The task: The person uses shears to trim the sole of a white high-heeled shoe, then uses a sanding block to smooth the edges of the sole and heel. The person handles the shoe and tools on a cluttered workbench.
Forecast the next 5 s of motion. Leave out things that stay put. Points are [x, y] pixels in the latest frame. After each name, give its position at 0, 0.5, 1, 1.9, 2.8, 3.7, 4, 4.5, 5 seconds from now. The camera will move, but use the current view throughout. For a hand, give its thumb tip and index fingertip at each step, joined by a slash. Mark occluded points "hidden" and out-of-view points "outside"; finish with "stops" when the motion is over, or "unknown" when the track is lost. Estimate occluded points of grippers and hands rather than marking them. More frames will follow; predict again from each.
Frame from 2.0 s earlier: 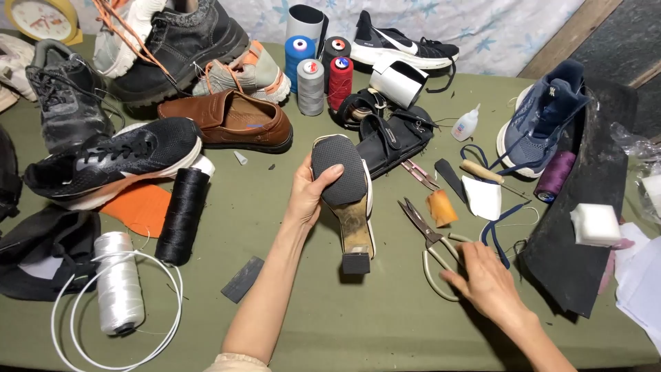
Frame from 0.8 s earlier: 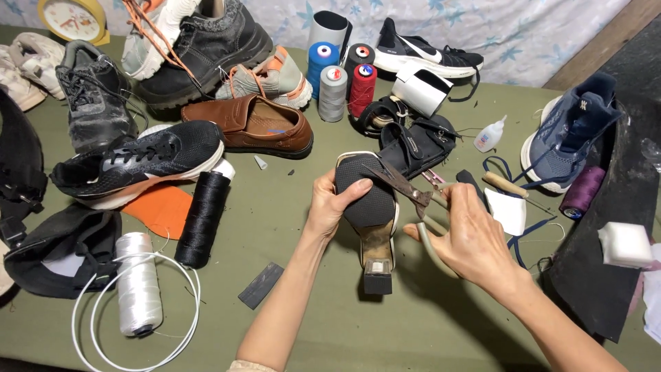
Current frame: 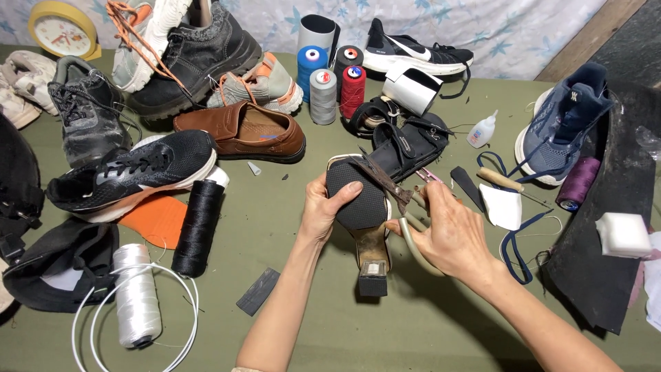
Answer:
metal shears with pale handles: [404, 197] [427, 194] [454, 206] [447, 232] [443, 236] [446, 230] [442, 233] [438, 234] [444, 232]
left hand: [365, 181]/[356, 177] [331, 164]/[328, 167] [313, 180]/[271, 169] [388, 203]/[388, 198] [382, 210]/[389, 207] [378, 206]/[387, 200] [387, 210]/[391, 198] [389, 211]/[387, 202] [382, 210]/[383, 206]
right hand: [388, 222]/[421, 204] [416, 226]/[455, 192] [451, 228]/[486, 202] [450, 249]/[484, 227] [452, 257]/[474, 224] [449, 257]/[471, 222] [442, 264]/[459, 227] [437, 265]/[454, 231] [439, 263]/[460, 228]

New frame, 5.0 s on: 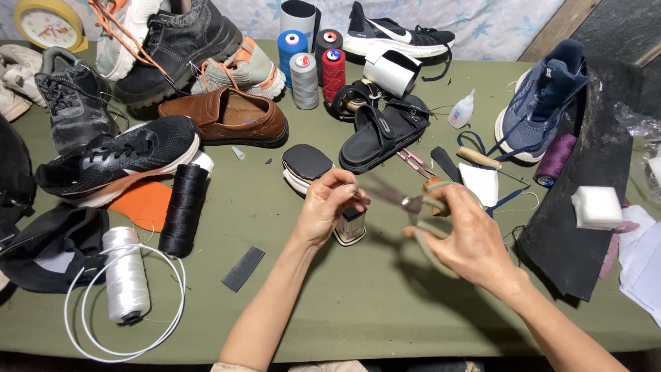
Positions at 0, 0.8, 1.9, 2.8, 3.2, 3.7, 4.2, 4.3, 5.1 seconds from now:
white high-heeled shoe: [313, 172] [313, 172] [313, 172] [313, 172] [313, 172] [313, 172] [322, 191] [324, 192] [355, 155]
metal shears with pale handles: [413, 205] [414, 189] [423, 187] [428, 188] [416, 195] [410, 207] [396, 208] [396, 208] [430, 200]
left hand: [355, 186]/[357, 182] [360, 192]/[360, 181] [313, 190]/[318, 184] outside outside/[212, 362] [288, 189]/[258, 163] [304, 160]/[273, 166] [311, 161]/[288, 167] [313, 155]/[306, 129]
right hand: [407, 234]/[427, 201] [418, 210]/[439, 180] [431, 215]/[449, 179] [431, 219]/[454, 185] [416, 222]/[437, 200] [406, 226]/[412, 221] [391, 221]/[398, 227] [390, 221]/[397, 227] [420, 232]/[438, 222]

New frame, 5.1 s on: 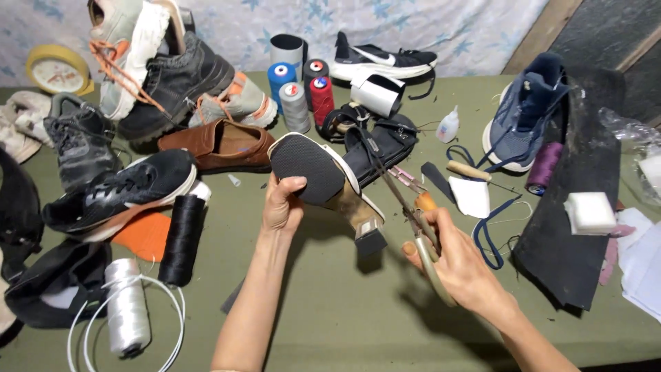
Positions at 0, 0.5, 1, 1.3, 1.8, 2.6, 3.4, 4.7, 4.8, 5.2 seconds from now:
white high-heeled shoe: [326, 187] [343, 162] [355, 169] [357, 173] [366, 225] [370, 245] [372, 251] [352, 180] [352, 175] [348, 172]
metal shears with pale handles: [415, 219] [407, 203] [416, 186] [410, 187] [447, 191] [450, 207] [453, 221] [442, 210] [438, 203] [441, 225]
left hand: [302, 182]/[294, 158] [323, 156]/[312, 135] [324, 149]/[322, 125] [330, 149]/[335, 131] [366, 170]/[380, 172] [384, 195]/[405, 193] [389, 203]/[410, 204] [345, 159]/[339, 135] [346, 155]/[336, 135] [339, 154]/[327, 141]
right hand: [407, 252]/[425, 240] [394, 228]/[423, 210] [399, 210]/[427, 192] [402, 213]/[425, 197] [441, 226]/[469, 175] [453, 234]/[467, 178] [468, 217]/[472, 199] [433, 219]/[438, 220] [430, 212]/[432, 216] [435, 235]/[426, 237]

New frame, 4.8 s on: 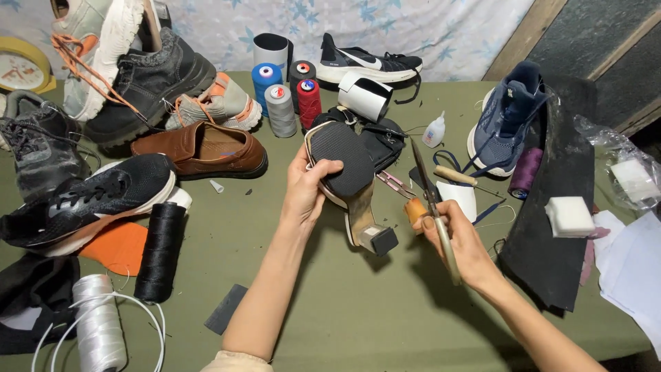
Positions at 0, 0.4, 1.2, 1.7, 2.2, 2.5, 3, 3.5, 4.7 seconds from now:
white high-heeled shoe: [347, 182] [341, 178] [298, 227] [311, 279] [331, 247] [309, 189] [298, 191] stops
metal shears with pale handles: [434, 210] [438, 232] [358, 301] [365, 303] [406, 273] [390, 241] [365, 234] [369, 237] [374, 224]
left hand: [342, 162]/[331, 141] [334, 160]/[320, 146] [260, 217]/[255, 217] [298, 282]/[309, 270] [322, 257]/[322, 236] [310, 215]/[303, 175] [306, 212]/[293, 179] [311, 212]/[293, 178] [305, 210]/[288, 180]
right hand: [427, 219]/[427, 222] [432, 243]/[421, 244] [359, 319]/[355, 325] [363, 314]/[358, 323] [404, 298]/[399, 296] [378, 271]/[397, 251] [359, 258]/[378, 234] [366, 261]/[384, 235] [380, 248]/[392, 214]

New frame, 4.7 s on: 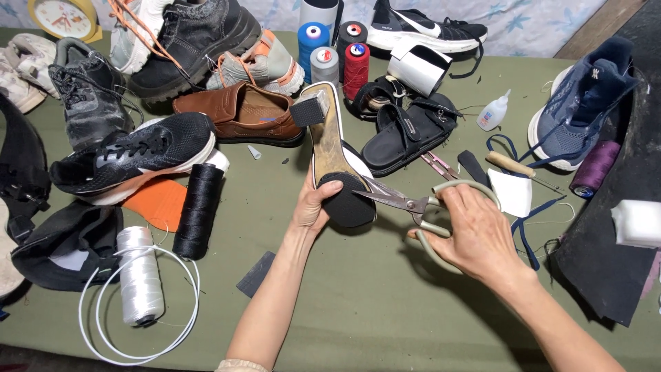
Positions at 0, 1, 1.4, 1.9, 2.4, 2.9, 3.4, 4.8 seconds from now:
white high-heeled shoe: [336, 162] [339, 165] [338, 162] [343, 166] [344, 167] [346, 167] [348, 169] [359, 180]
metal shears with pale handles: [416, 207] [415, 209] [406, 210] [406, 212] [409, 215] [410, 212] [414, 221] [427, 224]
left hand: [344, 185]/[328, 151] [349, 189]/[334, 151] [349, 189]/[333, 154] [353, 190]/[337, 154] [355, 193]/[339, 154] [356, 195]/[341, 155] [357, 199]/[341, 156] [366, 208]/[358, 165]
right hand: [420, 233]/[438, 199] [417, 240]/[431, 206] [405, 237]/[423, 208] [405, 237]/[430, 220] [403, 236]/[432, 222] [402, 239]/[425, 214] [407, 245]/[436, 232] [420, 249]/[449, 230]

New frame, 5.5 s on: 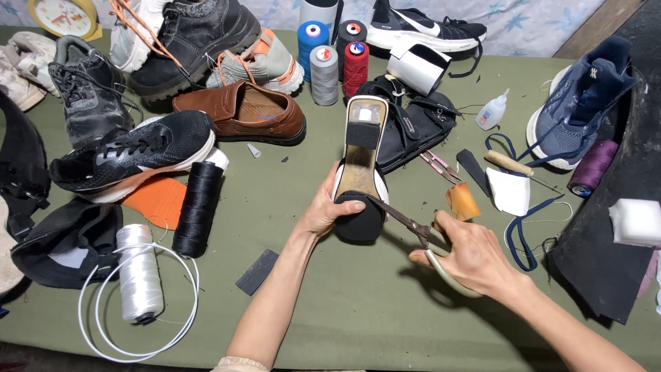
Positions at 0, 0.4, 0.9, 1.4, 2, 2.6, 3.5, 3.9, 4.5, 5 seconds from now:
white high-heeled shoe: [360, 175] [360, 178] [353, 179] [321, 155] [321, 152] [323, 155] [327, 158] [335, 164] [340, 164] [329, 159]
metal shears with pale handles: [421, 230] [423, 231] [461, 221] [440, 229] [433, 222] [440, 228] stops
left hand: [367, 209]/[356, 163] [366, 210]/[356, 165] [350, 197]/[350, 161] [305, 165]/[321, 153] [308, 159]/[315, 145] [326, 170]/[311, 144] [327, 170]/[317, 148] [331, 176]/[326, 151] [342, 182]/[333, 152] [332, 173]/[320, 149]
right hand: [413, 254]/[442, 243] [415, 252]/[445, 240] [448, 248]/[489, 229] [451, 247]/[461, 225] [429, 227]/[434, 209] [357, 193]/[354, 187] [375, 184]/[365, 193] [352, 166]/[359, 158] [348, 175]/[354, 161] [333, 195]/[373, 155]

